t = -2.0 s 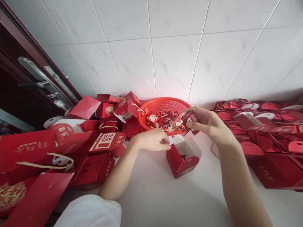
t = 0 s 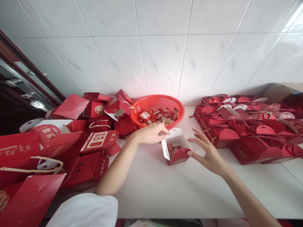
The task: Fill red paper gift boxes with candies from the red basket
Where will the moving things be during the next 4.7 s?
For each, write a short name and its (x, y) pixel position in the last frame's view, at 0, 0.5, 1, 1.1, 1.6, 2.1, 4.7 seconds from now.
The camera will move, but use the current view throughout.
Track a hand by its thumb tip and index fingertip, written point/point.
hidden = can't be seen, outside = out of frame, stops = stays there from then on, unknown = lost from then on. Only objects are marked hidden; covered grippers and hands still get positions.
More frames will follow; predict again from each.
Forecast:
small red gift box: (177, 149) (179, 153) (179, 154) (180, 154) (178, 155) (177, 153) hidden
left hand: (165, 138)/(170, 139) (179, 136)/(179, 139) (180, 145)/(183, 140) (178, 143)/(182, 141) (177, 142)/(179, 128) (174, 148)/(176, 144) (159, 149)/(164, 149)
right hand: (188, 151)/(186, 142) (183, 161)/(180, 150) (182, 167)/(178, 153) (184, 164)/(181, 154) (185, 156)/(182, 147) (186, 151)/(187, 140) unknown

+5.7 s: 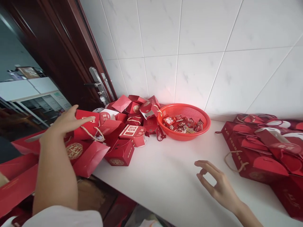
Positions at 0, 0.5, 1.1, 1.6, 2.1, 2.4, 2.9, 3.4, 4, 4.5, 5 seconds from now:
red gift box with rope handle: hidden hidden (185, 155) (183, 154) (182, 155) (180, 154) (180, 160) (178, 160) (181, 159) (181, 155) (179, 153)
right hand: (199, 173)/(195, 167) (197, 173)/(193, 171) (205, 175)/(208, 150) (201, 166)/(201, 151) (187, 153)/(183, 149) (184, 149)/(185, 154) (190, 173)/(190, 148) (187, 174)/(188, 146) (195, 170)/(188, 142) (197, 162)/(188, 140) (201, 121)/(198, 121)

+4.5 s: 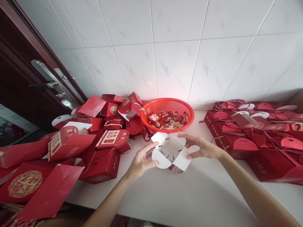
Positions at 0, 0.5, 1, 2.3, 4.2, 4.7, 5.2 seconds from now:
handful of red wrapped candies: hidden hidden hidden (179, 119) (180, 119) (180, 118) (183, 107)
left hand: (159, 162)/(159, 142) (157, 124)/(158, 121) unknown
right hand: (187, 157)/(176, 136) (186, 116)/(183, 116) (181, 107)/(181, 107) (177, 109)/(177, 109) (178, 111)/(179, 109) (180, 110)/(179, 108) (179, 105)/(182, 106)

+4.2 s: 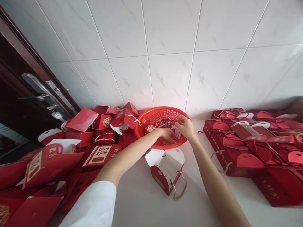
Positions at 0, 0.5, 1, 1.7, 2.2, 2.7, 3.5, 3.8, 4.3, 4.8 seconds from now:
handful of red wrapped candies: (178, 131) (177, 130) (180, 118) (183, 122) (189, 118) (187, 119) (181, 118) (180, 119) stops
left hand: (173, 145)/(169, 142) (167, 133)/(170, 135) (175, 116)/(177, 115) (176, 115)/(175, 114) (179, 123)/(182, 123) (178, 139)/(179, 134) (177, 118)/(173, 114) (173, 116)/(174, 114) (151, 143)/(154, 136) (158, 135)/(156, 135)
right hand: (176, 123)/(176, 120) (177, 122)/(176, 119) (176, 117)/(179, 118) (181, 112)/(182, 116) (189, 113)/(192, 114) (186, 117)/(189, 116) (182, 115)/(184, 116) stops

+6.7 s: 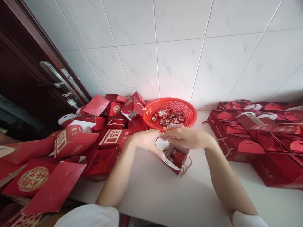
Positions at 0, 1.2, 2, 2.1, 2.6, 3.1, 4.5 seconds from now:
red gift box with rope handle: (175, 157) (182, 156) (185, 156) (185, 156) (185, 156) (187, 145) hidden
left hand: (165, 160)/(169, 143) (179, 155)/(179, 149) (187, 154)/(184, 146) (187, 154)/(184, 146) (186, 154)/(188, 146) (201, 129)/(203, 118) (183, 141)/(185, 138)
right hand: (168, 141)/(163, 143) (189, 147)/(188, 142) (198, 139)/(198, 152) (198, 142)/(200, 155) (201, 146)/(202, 142) (192, 130)/(193, 126) unknown

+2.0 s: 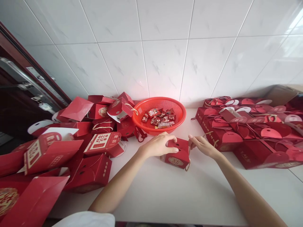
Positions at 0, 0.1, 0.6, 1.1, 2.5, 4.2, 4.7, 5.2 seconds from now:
red gift box with rope handle: (178, 153) (177, 153) (177, 153) (178, 141) hidden hidden hidden hidden
left hand: (179, 151)/(176, 144) (179, 150)/(176, 144) (178, 151)/(179, 144) (189, 125)/(191, 115) (174, 139)/(176, 135) unknown
right hand: (188, 135)/(189, 148) (188, 138)/(190, 150) (190, 141)/(191, 137) (181, 127)/(182, 123) unknown

